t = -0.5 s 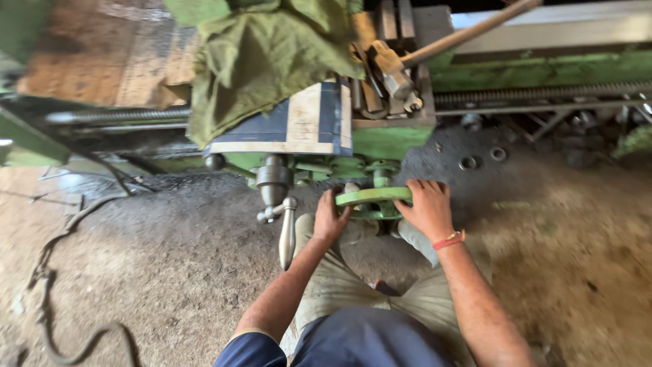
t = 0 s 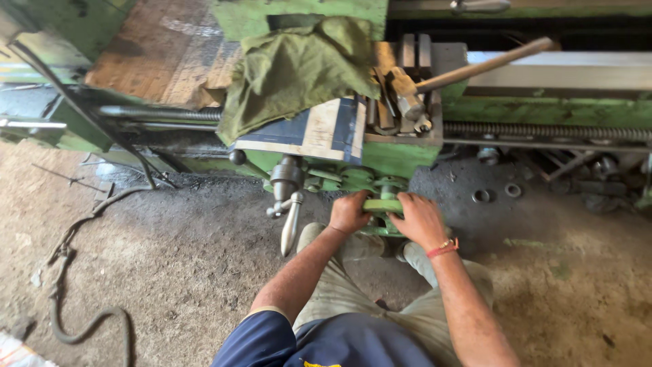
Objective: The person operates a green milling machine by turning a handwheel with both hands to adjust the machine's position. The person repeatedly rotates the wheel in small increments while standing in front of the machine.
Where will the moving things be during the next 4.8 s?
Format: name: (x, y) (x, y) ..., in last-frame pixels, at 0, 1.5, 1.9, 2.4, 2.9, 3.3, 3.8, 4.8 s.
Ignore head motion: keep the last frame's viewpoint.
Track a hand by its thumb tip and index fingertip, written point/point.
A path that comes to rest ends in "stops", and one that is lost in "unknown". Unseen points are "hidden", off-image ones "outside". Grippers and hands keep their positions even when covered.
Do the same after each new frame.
left hand: (369, 209)/(370, 194) (364, 209)/(362, 195) (360, 210)/(357, 197) stops
right hand: (390, 214)/(400, 197) (414, 217)/(425, 204) (409, 216)/(420, 203) stops

